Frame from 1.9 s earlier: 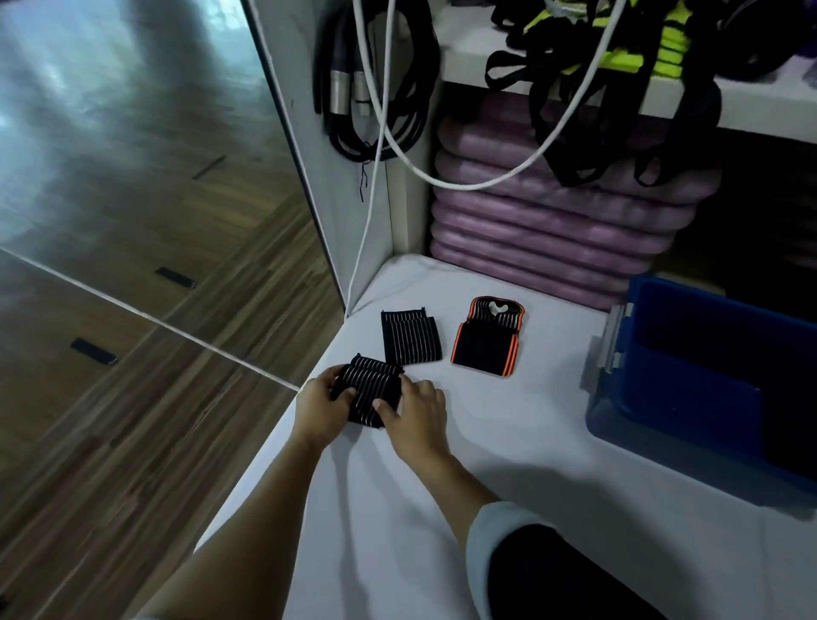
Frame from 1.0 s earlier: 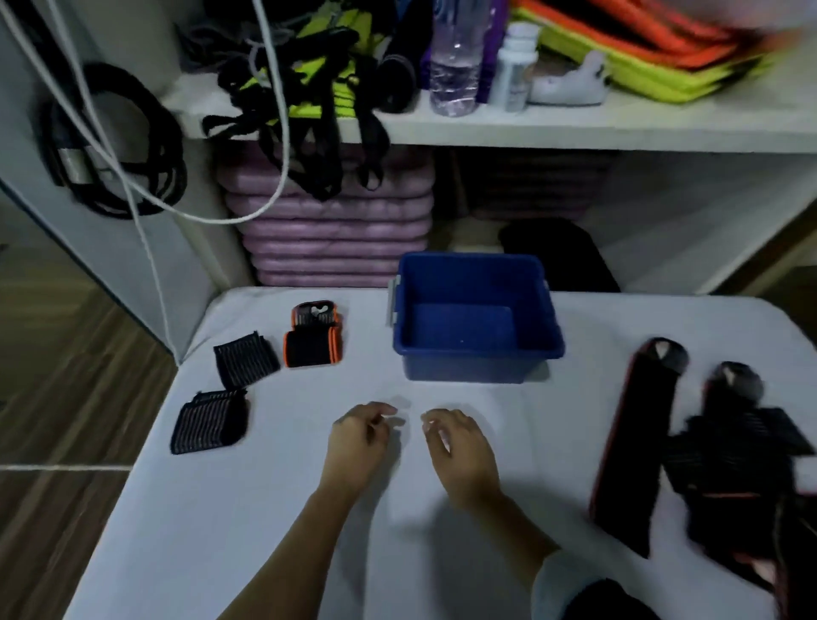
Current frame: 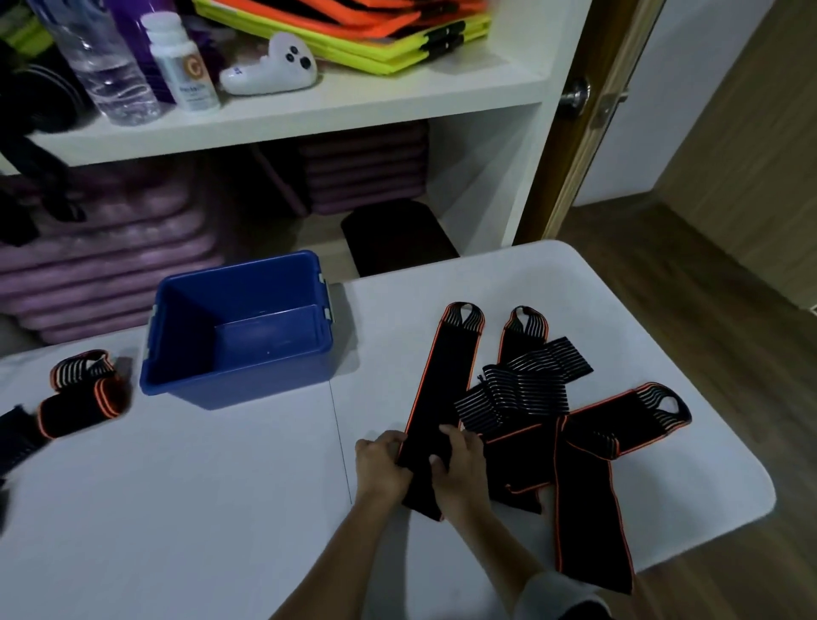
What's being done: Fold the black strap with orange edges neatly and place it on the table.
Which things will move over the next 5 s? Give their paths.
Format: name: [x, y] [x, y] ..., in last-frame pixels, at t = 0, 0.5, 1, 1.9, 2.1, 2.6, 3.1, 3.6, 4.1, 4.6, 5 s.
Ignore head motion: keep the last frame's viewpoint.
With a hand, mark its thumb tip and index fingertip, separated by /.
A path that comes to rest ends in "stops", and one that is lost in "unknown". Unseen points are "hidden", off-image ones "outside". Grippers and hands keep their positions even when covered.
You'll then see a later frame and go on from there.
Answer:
black strap with orange edges: [440, 403] [385, 454] [324, 492] [319, 475] stops
black strap with orange edges: [590, 499] [590, 499] [590, 499] [581, 501] [583, 504] [573, 509] [573, 487] [530, 477] [506, 484] [391, 441] [298, 409]
left hand: [404, 468]/[409, 439] [317, 527]/[342, 482] [258, 591]/[280, 526] [536, 472]/[543, 443] [572, 448]/[568, 419] [577, 446]/[578, 417] [533, 407]/[552, 377] [466, 400]/[486, 374] [450, 430]/[429, 377] [356, 388]/[354, 336] [242, 375]/[232, 302]
right hand: [434, 457]/[441, 426] [382, 454]/[409, 413] [314, 501]/[340, 452] [600, 468]/[614, 448] [616, 456]/[632, 429] [606, 441]/[602, 427] [560, 397]/[544, 390] [493, 399]/[488, 397] [460, 363]/[459, 353] [411, 390]/[392, 347] [311, 378]/[293, 310]

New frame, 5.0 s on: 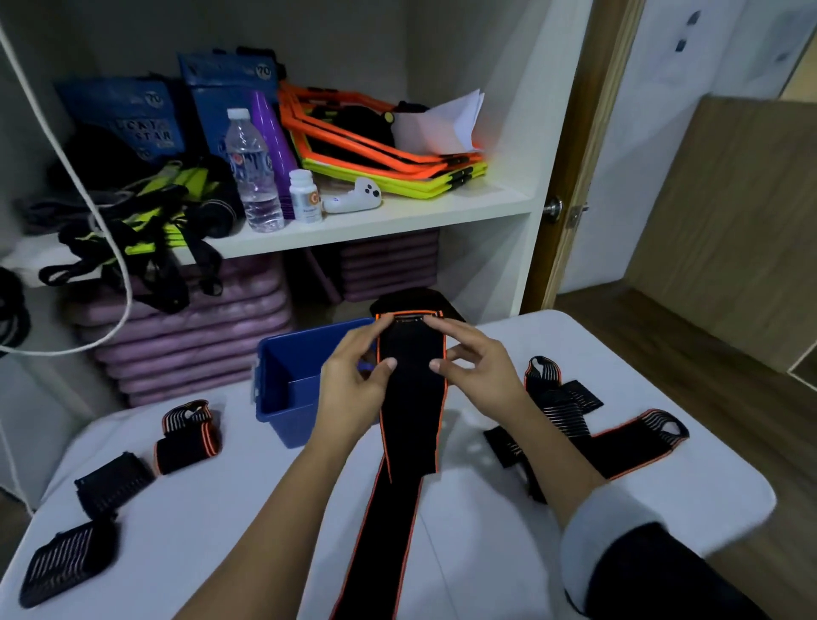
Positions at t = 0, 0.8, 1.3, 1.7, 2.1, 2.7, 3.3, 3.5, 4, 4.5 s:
black strap with orange edges: [383, 537] [383, 537] [383, 537] [383, 537] [390, 517] [382, 517] [387, 523] [386, 518] [387, 512] [383, 506]
black strap with orange edges: [411, 396] [392, 480] [395, 496] [392, 508] [389, 513] [385, 515] [389, 517] [389, 513] [388, 510] [385, 504]
left hand: [390, 361]/[392, 314] [387, 451]/[398, 402] [388, 464]/[398, 415] [363, 537]/[371, 504] [344, 580]/[355, 543] [359, 506]/[362, 484] [397, 414]/[398, 405] [392, 415]/[398, 397] [388, 463]/[394, 441] [350, 612]/[362, 579]
right hand: [432, 362]/[425, 318] [420, 464]/[417, 407] [418, 459]/[439, 414] [408, 534]/[439, 489] [382, 585]/[405, 542] [409, 511]/[435, 493] [428, 423]/[434, 411] [429, 429]/[436, 406] [419, 468]/[429, 439] outside/[373, 579]

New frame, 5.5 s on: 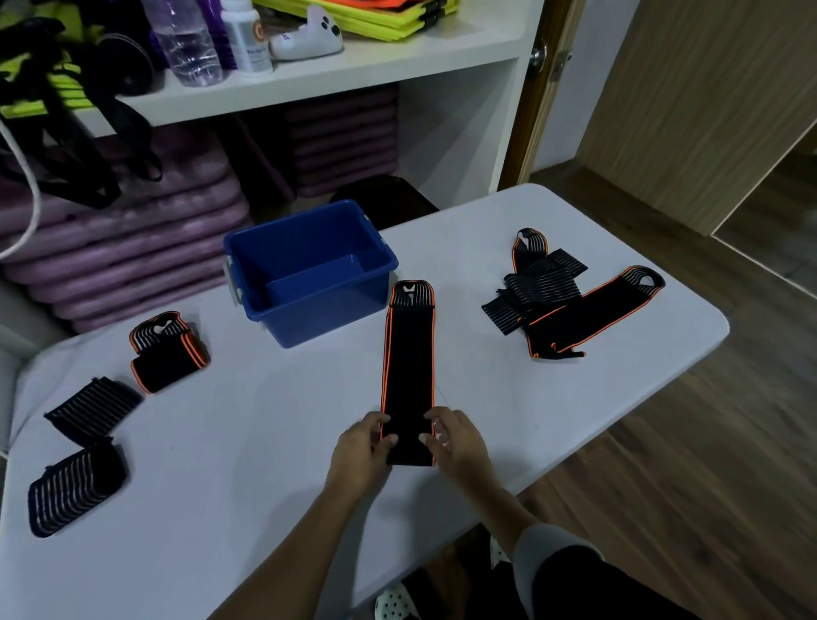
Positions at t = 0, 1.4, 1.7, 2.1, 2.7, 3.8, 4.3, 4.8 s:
black strap with orange edges: [408, 377] [402, 369] [402, 366] [405, 363] [405, 365] [254, 396] [185, 418] [192, 418]
black strap with orange edges: [410, 377] [404, 372] [404, 368] [406, 366] [405, 369] [256, 399] [191, 420] [198, 419]
left hand: [393, 433]/[390, 417] [398, 437]/[398, 402] [391, 395]/[387, 378] [392, 422]/[396, 377] [392, 370]/[381, 351] [233, 414]/[218, 400] [147, 433]/[139, 418] [154, 432]/[136, 414]
right hand: [422, 432]/[426, 419] [418, 438]/[411, 406] [415, 394]/[419, 374] [412, 420]/[414, 387] [412, 366]/[425, 345] [262, 396]/[242, 366] [176, 419]/[158, 393] [173, 418]/[169, 389]

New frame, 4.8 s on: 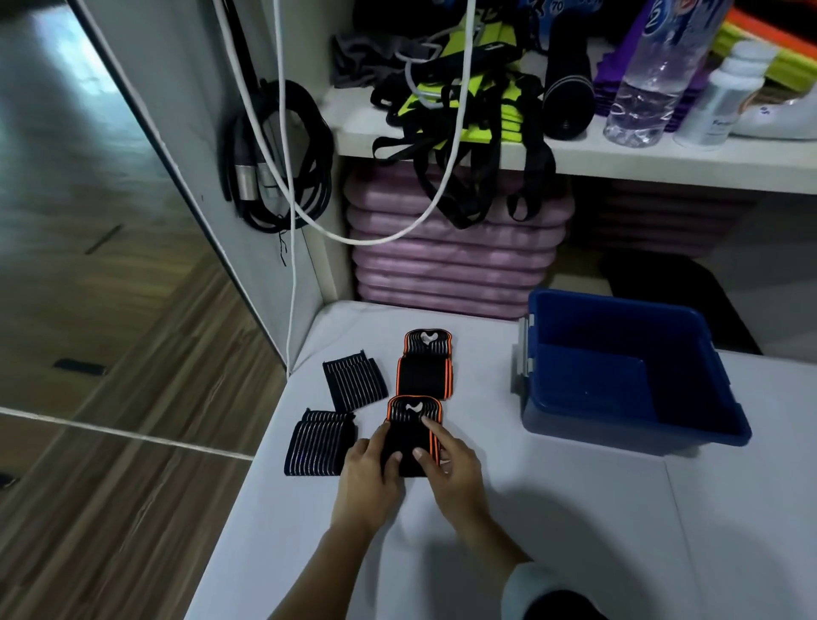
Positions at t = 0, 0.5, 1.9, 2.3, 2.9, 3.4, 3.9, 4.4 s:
black strap with orange edges: [412, 437] [411, 437] [394, 431] stops
black strap with orange edges: [412, 437] [411, 437] [394, 431] stops
black strap with orange edges: hidden hidden outside outside outside outside outside [689, 587]
left hand: [395, 451]/[387, 419] [397, 454]/[388, 422] outside outside outside outside outside outside
right hand: [415, 448]/[421, 415] [421, 455]/[427, 421] outside outside outside outside outside [701, 614]/[743, 550]

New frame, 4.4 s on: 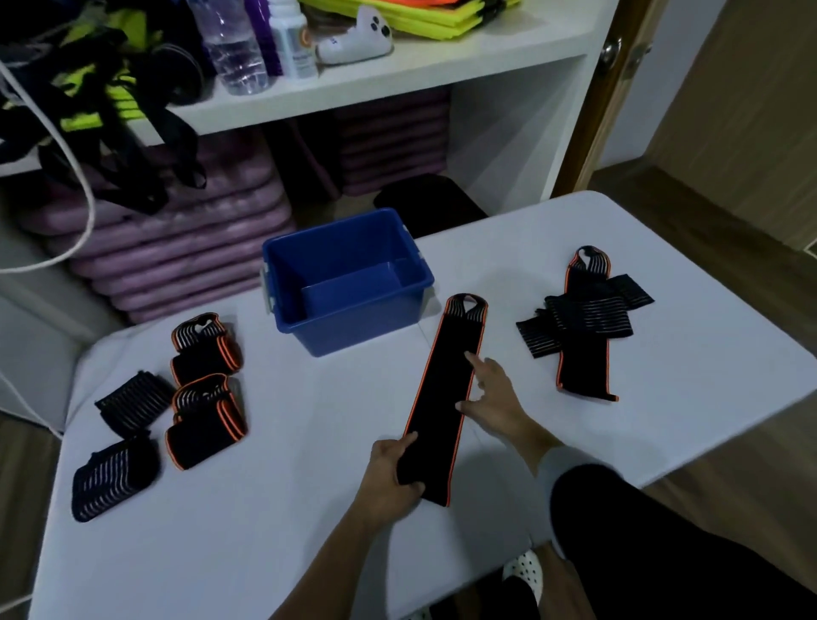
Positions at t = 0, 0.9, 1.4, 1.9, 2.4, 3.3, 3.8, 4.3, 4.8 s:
black strap with orange edges: [585, 343] [585, 343] [585, 343] [593, 344] [592, 328] [581, 333] [575, 345] [581, 338] [542, 350]
long black striped strap: [586, 316] [586, 316] [574, 312] [582, 323] [649, 331] [672, 331] stops
left hand: [420, 495]/[418, 440] [480, 409]/[490, 395] [559, 342]/[557, 327] [589, 372]/[578, 349] [588, 371]/[578, 350] [578, 351]/[570, 321] [568, 343]/[570, 308] [584, 338]/[579, 313] [535, 353]/[545, 329]
right hand: [455, 408]/[468, 353] [518, 358]/[518, 340] [574, 317]/[572, 281] [573, 324]/[566, 289] [637, 318]/[663, 300] [588, 292]/[592, 269] [581, 299]/[572, 272] [584, 279]/[568, 266] [542, 291]/[531, 278]

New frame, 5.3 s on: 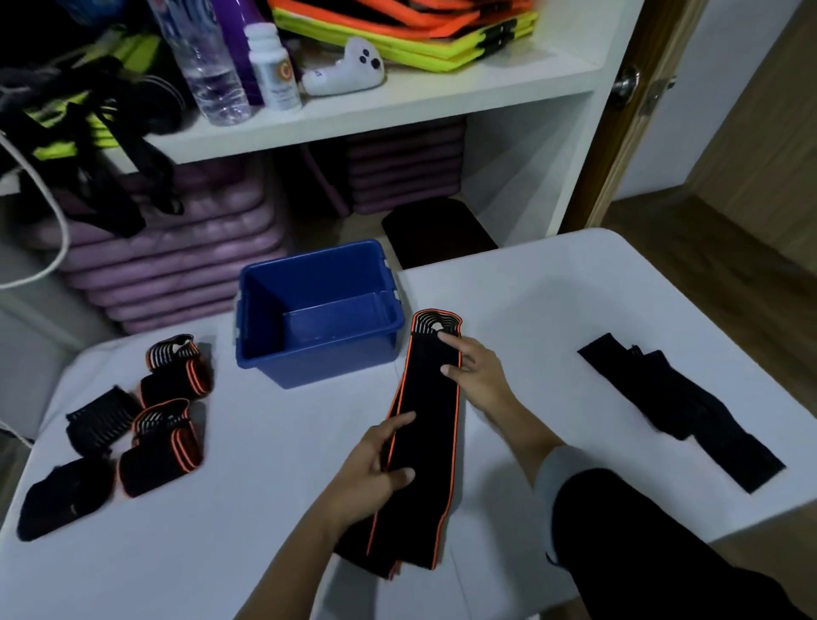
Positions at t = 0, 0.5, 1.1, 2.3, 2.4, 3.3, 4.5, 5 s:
black strap with orange edges: [370, 518] [370, 518] [385, 462] [382, 473] [382, 473] [384, 459] [402, 446] [404, 416]
black strap with orange edges: [425, 437] [400, 448] [400, 456] [397, 456] [396, 456] [398, 444] [412, 441] [414, 416]
left hand: [407, 471]/[417, 416] [369, 490]/[385, 444] [374, 528]/[383, 472] [370, 522]/[374, 504] [370, 517]/[370, 497] [375, 489]/[380, 466] [397, 502]/[402, 450] [405, 429]/[402, 404]
right hand: [447, 376]/[441, 340] [439, 401]/[434, 363] [427, 414]/[445, 374] [393, 532]/[405, 497] [395, 531]/[404, 500] [406, 503]/[409, 478] [408, 505]/[416, 459] [424, 421]/[450, 403]

